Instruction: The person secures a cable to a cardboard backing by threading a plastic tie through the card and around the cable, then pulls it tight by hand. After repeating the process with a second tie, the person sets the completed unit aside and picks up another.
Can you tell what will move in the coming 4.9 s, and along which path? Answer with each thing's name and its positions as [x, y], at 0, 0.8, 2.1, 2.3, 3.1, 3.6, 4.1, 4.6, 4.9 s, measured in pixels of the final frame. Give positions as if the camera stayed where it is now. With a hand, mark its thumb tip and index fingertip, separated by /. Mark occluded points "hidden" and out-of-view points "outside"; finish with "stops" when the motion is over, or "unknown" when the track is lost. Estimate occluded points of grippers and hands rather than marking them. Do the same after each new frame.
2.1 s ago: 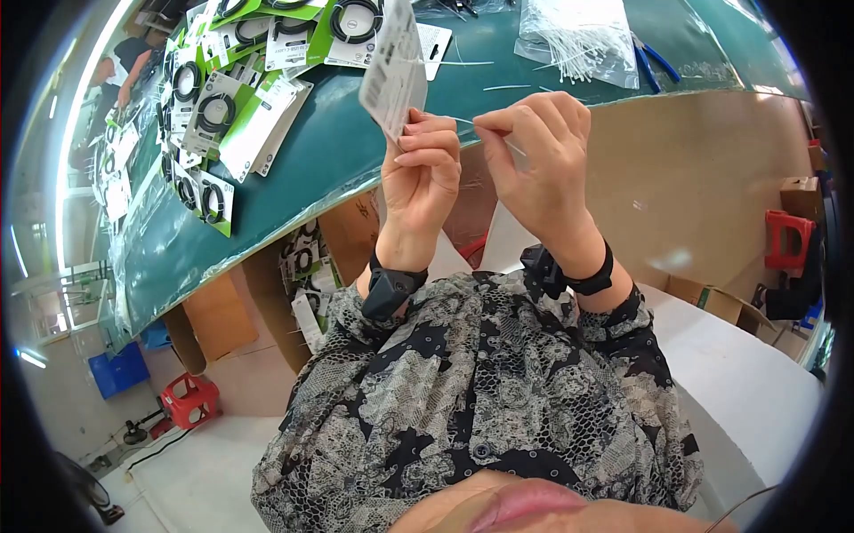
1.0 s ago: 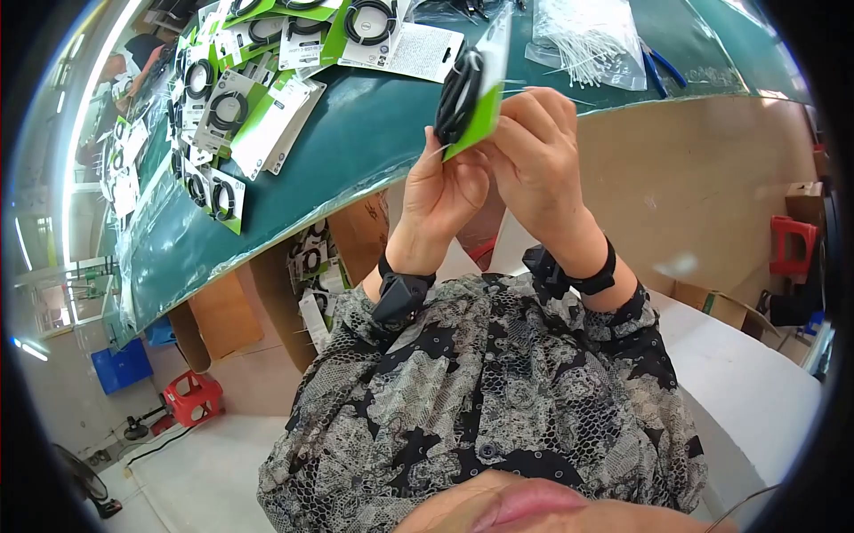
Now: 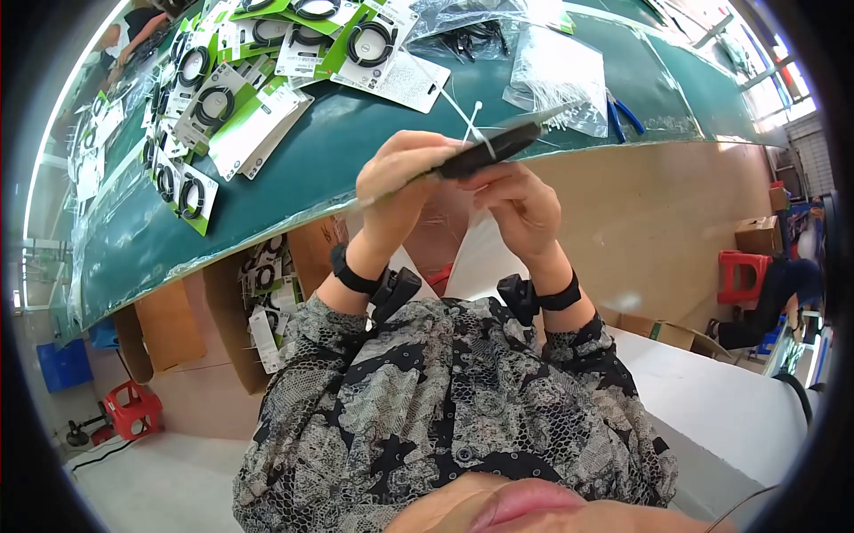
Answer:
green and white backing card: [470, 152] [507, 216] [514, 240] [515, 241] [515, 241] [495, 210] [451, 131] [459, 154] [468, 165]
coiled black USB cable: [488, 151] hidden hidden hidden hidden hidden [483, 133] [490, 151] [496, 161]
white zip tie: [472, 123] [480, 158] hidden hidden hidden hidden [496, 188] [488, 191] [489, 198]
left hand: [445, 169]/[445, 149] [484, 215]/[488, 181] [482, 235]/[495, 205] [483, 238]/[497, 206] [485, 239]/[497, 205] [474, 220]/[478, 187] [456, 174]/[438, 138] [457, 191]/[449, 168] [456, 196]/[450, 173]
right hand: [477, 200]/[474, 194] [507, 201]/[487, 168] [464, 273]/[456, 256] [461, 272]/[456, 268] [502, 257]/[486, 251] [526, 219]/[509, 209] [518, 176]/[529, 170] [507, 195]/[509, 185] [505, 194]/[505, 187]

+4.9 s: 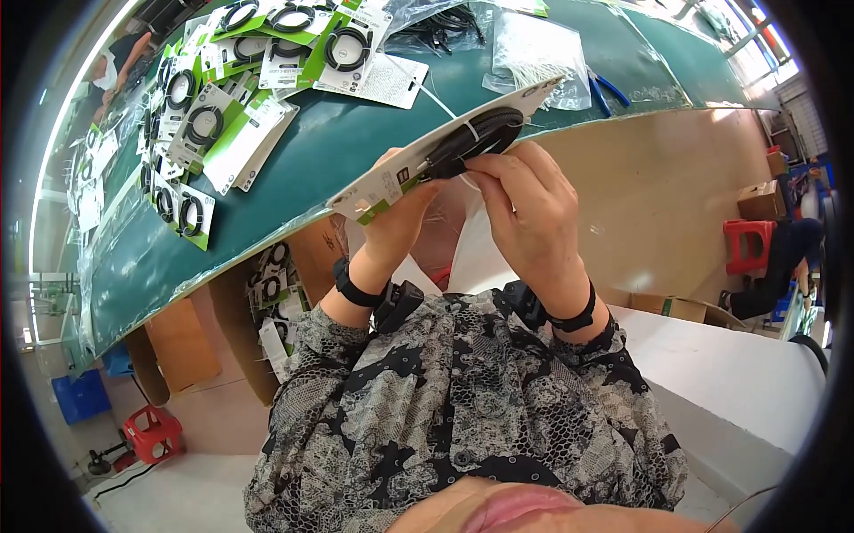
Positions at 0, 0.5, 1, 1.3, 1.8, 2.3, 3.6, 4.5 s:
green and white backing card: [447, 149] [474, 187] [484, 217] [480, 216] [487, 218] [490, 225] [465, 155] [453, 164]
coiled black USB cable: [474, 143] hidden hidden hidden hidden hidden [478, 154] [469, 167]
white zip tie: [467, 176] [470, 167] [472, 159] [469, 159] [477, 171] [491, 175] [471, 191] [459, 194]
left hand: [439, 181]/[430, 159] [455, 196]/[450, 165] [453, 219]/[453, 189] [447, 218]/[449, 189] [449, 217]/[455, 192] [455, 222]/[460, 195] [429, 187]/[439, 159] [439, 191]/[437, 166]
right hand: [483, 171]/[481, 163] [492, 179]/[488, 164] [490, 199]/[491, 177] [484, 202]/[485, 179] [488, 207]/[493, 175] [484, 209]/[490, 179] [488, 171]/[492, 147] [514, 162]/[516, 134]

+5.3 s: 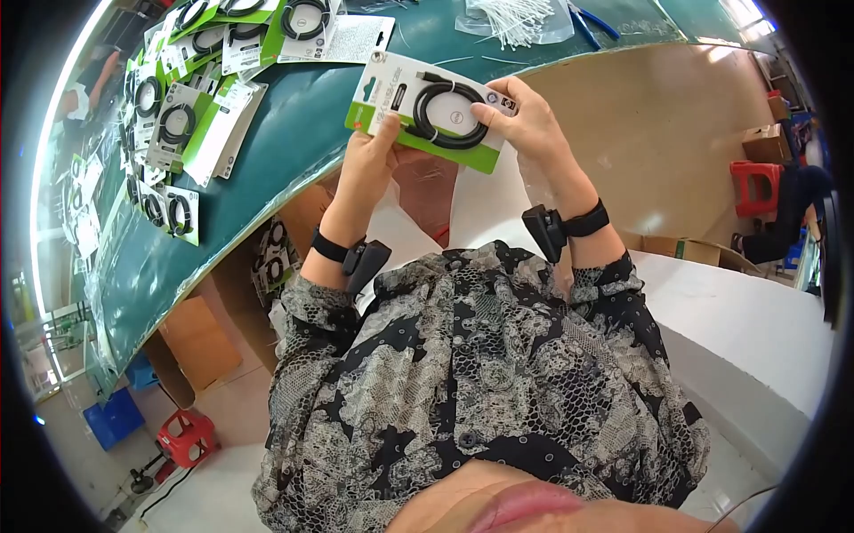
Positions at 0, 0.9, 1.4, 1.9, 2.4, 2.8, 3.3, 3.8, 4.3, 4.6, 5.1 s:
green and white backing card: [432, 112] [439, 112] [415, 123] [391, 91] [400, 78] [402, 78] [429, 82] [413, 83] [380, 79] [486, 178] [479, 191]
coiled black USB cable: [450, 115] [455, 135] [426, 136] [406, 106] [409, 97] [412, 90] [416, 79] [421, 87] [430, 96] hidden hidden
white zip tie: [434, 136] [435, 139] [401, 148] [381, 127] [428, 94] [427, 96] [407, 100] [394, 108] [394, 122] [393, 132] [380, 140]
white zip tie: hidden hidden hidden [513, 27] [432, 102] [434, 103] [422, 100] [453, 92] [453, 104] hidden hidden
left hand: [400, 119]/[412, 108] [458, 152]/[459, 134] [425, 153]/[426, 136] [405, 123]/[402, 104] [392, 103]/[400, 102] [394, 107]/[402, 106] [404, 105]/[432, 96] [417, 107]/[420, 91] [428, 132]/[416, 108] [450, 158]/[429, 126] [449, 162]/[427, 132]
right hand: [477, 107]/[488, 86] [457, 112]/[439, 101] [518, 30]/[515, 23] [521, 27]/[519, 22] [469, 102]/[467, 98] [459, 104]/[460, 100] [459, 101]/[461, 88] [504, 100]/[505, 82] [478, 131]/[470, 127] [476, 147]/[474, 125] [462, 143]/[462, 117]

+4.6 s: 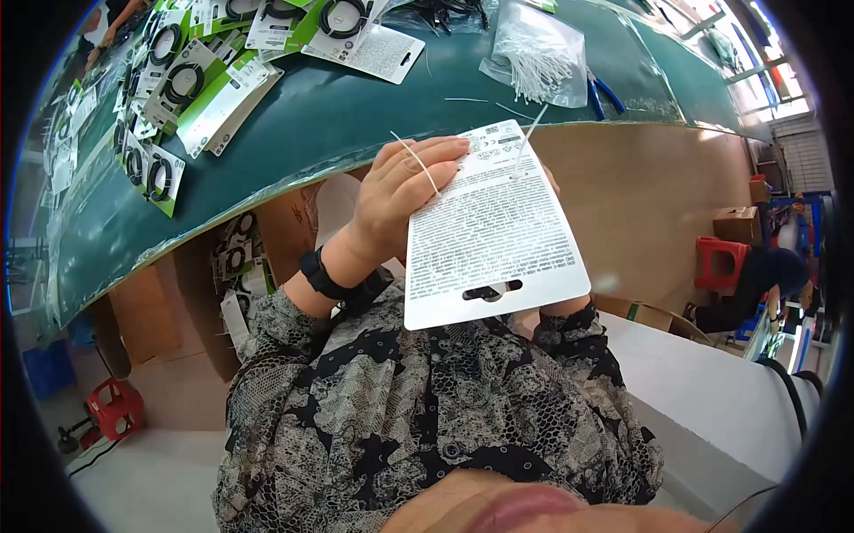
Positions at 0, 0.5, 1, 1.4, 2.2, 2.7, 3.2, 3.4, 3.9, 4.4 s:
green and white backing card: [491, 227] [485, 238] [482, 252] [480, 242] [412, 86] [412, 87] [422, 84] [436, 91] [425, 83] [447, 103]
white zip tie: [416, 163] [406, 168] [410, 186] [400, 171] [402, 142] [399, 131] [408, 146] [413, 152] [412, 148] [420, 156]
white zip tie: hidden hidden hidden [509, 165] [478, 155] [465, 144] [453, 144] [455, 144] [449, 147] hidden
left hand: [461, 200]/[454, 167] [462, 205]/[454, 174] [461, 214]/[453, 189] [451, 209]/[442, 182] [428, 150]/[420, 125] [425, 139]/[416, 114] [428, 147]/[414, 127] [429, 155]/[416, 132] [430, 154]/[415, 130] [434, 162]/[421, 137]
right hand: [480, 193]/[485, 172] [469, 186]/[477, 163] [473, 180]/[481, 159] [479, 193]/[486, 174] [490, 163]/[494, 152] [481, 159]/[479, 146] [473, 160]/[469, 147] [475, 160]/[469, 148] [469, 162]/[467, 150] [471, 156]/[469, 144]

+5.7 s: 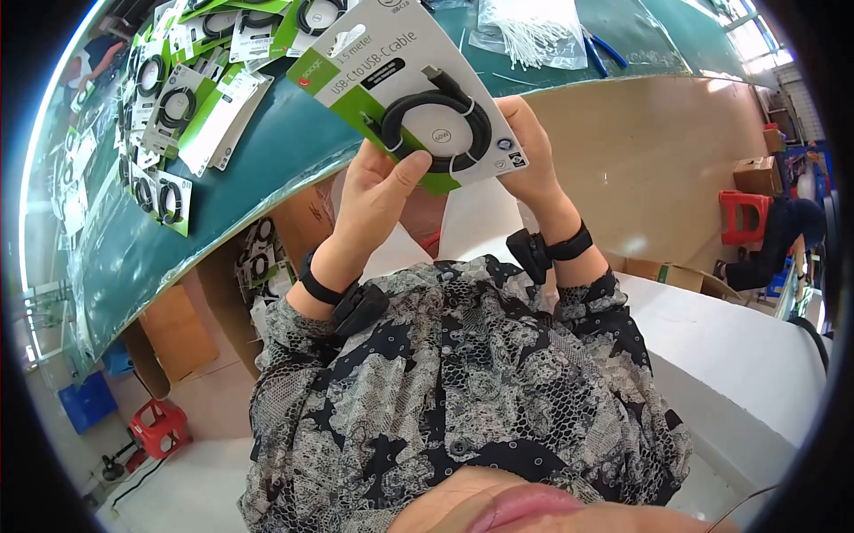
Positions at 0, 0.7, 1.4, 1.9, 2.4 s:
green and white backing card: [411, 96] [409, 107] [363, 77] outside hidden
coiled black USB cable: [436, 131] [423, 131] [372, 81] outside hidden
white zip tie: [395, 145] [388, 142] [343, 91] hidden hidden
white zip tie: [452, 167] [440, 163] [395, 105] hidden hidden
left hand: [423, 156]/[415, 113] [402, 143]/[408, 116] [358, 99]/[364, 81] outside [332, 122]/[351, 123]
right hand: [467, 140]/[479, 109] [454, 153]/[450, 130] [447, 79]/[440, 65] [457, 54]/[451, 42] outside

